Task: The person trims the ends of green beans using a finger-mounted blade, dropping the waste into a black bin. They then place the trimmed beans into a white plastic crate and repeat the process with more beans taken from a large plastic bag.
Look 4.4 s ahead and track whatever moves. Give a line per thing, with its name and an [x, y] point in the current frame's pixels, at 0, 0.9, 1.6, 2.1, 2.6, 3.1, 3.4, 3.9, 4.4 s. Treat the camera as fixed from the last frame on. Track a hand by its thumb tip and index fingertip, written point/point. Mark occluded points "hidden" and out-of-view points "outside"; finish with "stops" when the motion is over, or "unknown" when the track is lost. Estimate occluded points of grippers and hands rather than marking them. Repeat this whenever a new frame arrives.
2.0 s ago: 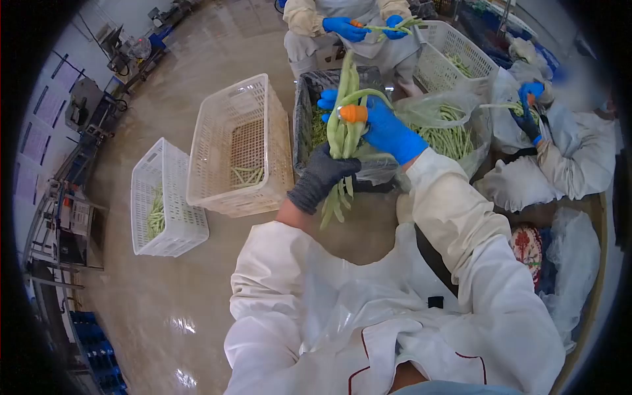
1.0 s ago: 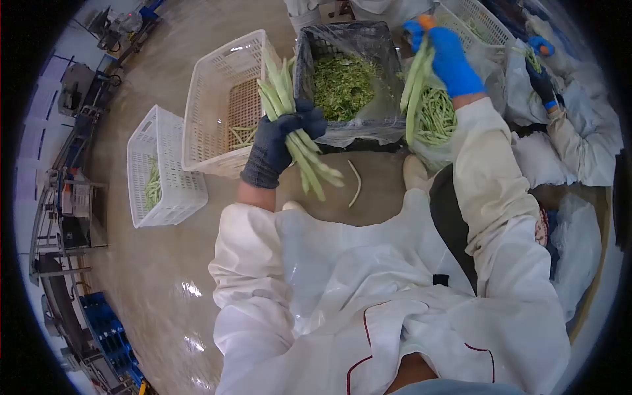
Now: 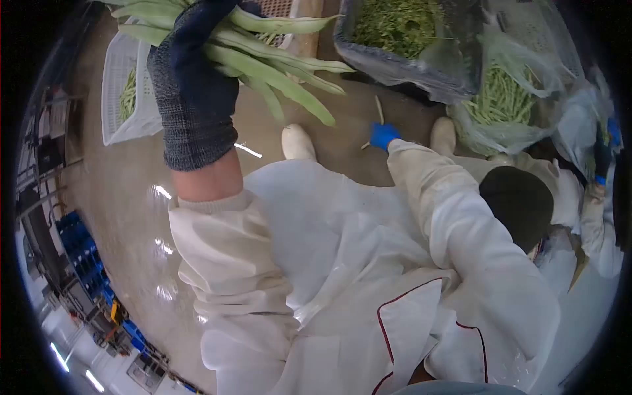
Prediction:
bunch of green beans: [222, 41] [347, 2] [428, 40] [406, 86] [454, 64] [415, 52] [376, 28] [322, 21] [324, 30]
left hand: [191, 15]/outside outside [482, 45]/outside [406, 109]/[435, 73] [446, 98]/[460, 39] [459, 94]/[438, 23] [439, 29]/outside outside [357, 5]/outside
right hand: [368, 136]/[376, 134] [508, 60]/[499, 2] [464, 89]/[464, 39] [516, 67]/[512, 26] [531, 32]/[508, 12] [498, 28]/[475, 13] [486, 42]/[465, 23] [478, 68]/[454, 47] [475, 117]/[459, 97]

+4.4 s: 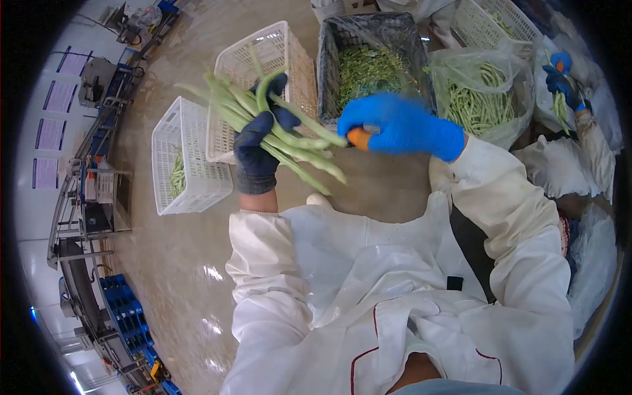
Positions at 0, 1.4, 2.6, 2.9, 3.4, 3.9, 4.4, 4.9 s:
bunch of green beans: [269, 130] [293, 125] [313, 127] [309, 125] [304, 122] [283, 125] [278, 125] [311, 123]
left hand: [269, 121]/[272, 83] [308, 117]/[307, 88] [332, 124]/[327, 107] [326, 121]/[320, 104] [319, 115]/[308, 94] [279, 108]/[288, 91] [279, 113]/[284, 102] [325, 124]/[325, 100]
right hand: [359, 137]/[345, 131] [342, 102]/[330, 99] [353, 87]/[337, 83] [348, 94]/[336, 86] [341, 129]/[324, 125] [354, 139]/[343, 136] [406, 71]/[398, 52] [363, 96]/[350, 90]

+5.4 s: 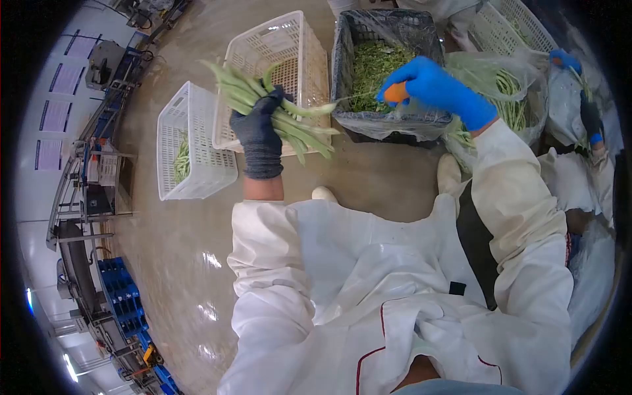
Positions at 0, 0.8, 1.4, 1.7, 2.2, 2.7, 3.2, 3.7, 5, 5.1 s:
bunch of green beans: [272, 111] [286, 104] [237, 107] [250, 118] [275, 102] [295, 105] [323, 118] [324, 119] [267, 110] [267, 110]
left hand: [277, 94]/[267, 86] [304, 95]/[293, 81] [236, 91]/[230, 91] [236, 101]/[235, 103] [270, 78]/[273, 77] [307, 87]/[300, 85] [347, 113]/[336, 100] [350, 118]/[337, 106] [254, 83]/[255, 78] [254, 83]/[255, 78]
right hand: [394, 94]/[384, 92] [367, 117]/[357, 111] [393, 91]/[386, 77] [408, 73]/[404, 56] [360, 109]/[351, 101] [371, 148]/[373, 144] [366, 138]/[366, 135] [406, 60]/[398, 42] [418, 72]/[417, 59] [404, 72]/[394, 53]

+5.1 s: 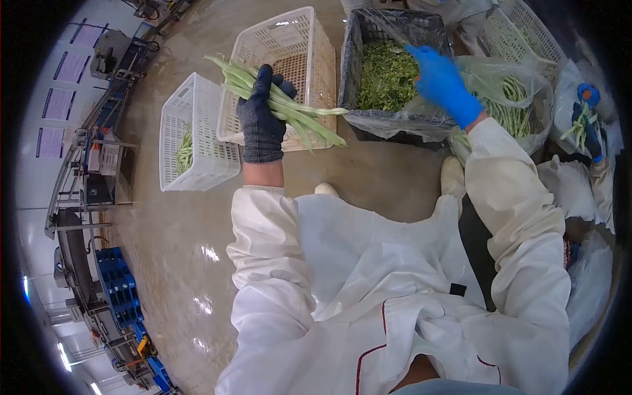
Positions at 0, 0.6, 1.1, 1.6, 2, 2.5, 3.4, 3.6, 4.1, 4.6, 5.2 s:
bunch of green beans: [276, 102] [288, 99] [317, 94] [302, 102] [323, 115] [286, 103] [293, 93] [258, 99] [276, 96] [326, 96] [311, 93]
single pale green bean: hidden [320, 108] [323, 107] [326, 106] [341, 74] [297, 42] hidden hidden hidden hidden hidden
left hand: [265, 74]/[266, 70] [281, 70]/[279, 69] [335, 71]/[314, 68] [297, 72]/[299, 72] [340, 111]/[343, 94] [304, 94]/[300, 84] [305, 82]/[291, 63] [260, 83]/[247, 68] [274, 77]/[264, 63] [345, 100]/[330, 86] [327, 98]/[311, 88]
right hand: [415, 72]/[406, 53] [374, 115]/[365, 112] [360, 88]/[350, 86] [370, 112]/[358, 106] [406, 43]/[394, 47] [357, 40]/[349, 22] [365, 104]/[352, 101] [392, 86]/[382, 74] [363, 107]/[353, 95] [365, 98]/[352, 88] [383, 88]/[370, 79]

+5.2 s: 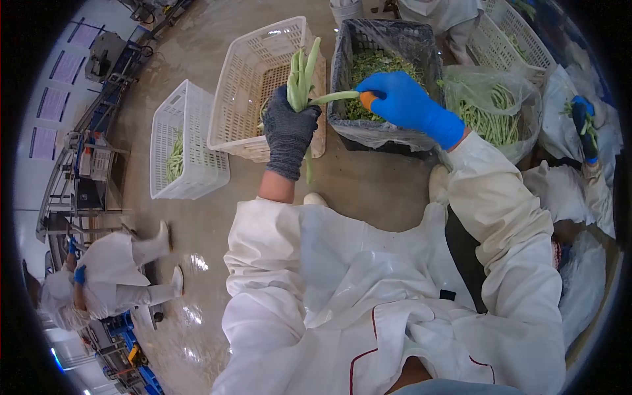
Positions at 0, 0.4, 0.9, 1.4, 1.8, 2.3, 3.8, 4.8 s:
bunch of green beans: [301, 104] [274, 103] [284, 110] [314, 111] [321, 109] [280, 106] [275, 109] [292, 102]
left hand: [316, 109]/[301, 99] [285, 89]/[276, 68] [299, 99]/[300, 82] [333, 124]/[320, 105] [341, 119]/[328, 100] [277, 84]/[278, 77] [269, 81]/[272, 80] [306, 86]/[305, 78]
right hand: [371, 99]/[359, 91] [373, 116]/[367, 117] [386, 70]/[374, 50] [373, 86]/[362, 75] [376, 79]/[370, 68] [375, 97]/[362, 86] [407, 62]/[393, 44] [352, 148]/[346, 140]

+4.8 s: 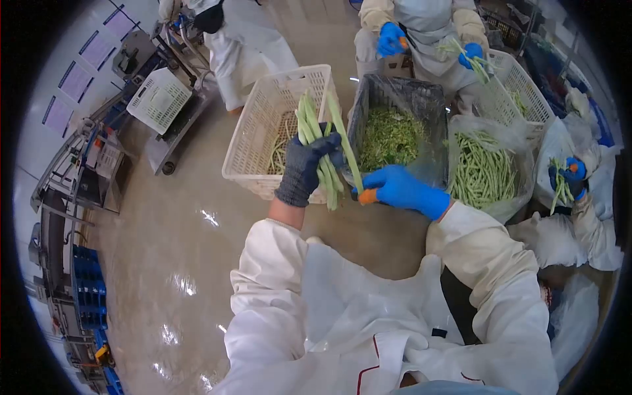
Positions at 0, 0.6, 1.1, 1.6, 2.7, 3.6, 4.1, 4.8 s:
bunch of green beans: [320, 150] [338, 173] [344, 184] [338, 165] [306, 167] [287, 143] [343, 170] [334, 152]
left hand: [335, 138]/[334, 130] [358, 180]/[353, 171] [364, 196]/[358, 190] [355, 158]/[350, 152] [309, 145]/[317, 137] [288, 123]/[291, 116] [364, 173]/[360, 162] [349, 149]/[349, 138]
right hand: [365, 198]/[360, 190] [379, 153]/[368, 143] [381, 162]/[373, 158] [384, 145]/[374, 138] [370, 194]/[361, 189] [388, 145]/[381, 135] [381, 140]/[362, 122] [382, 156]/[370, 152]

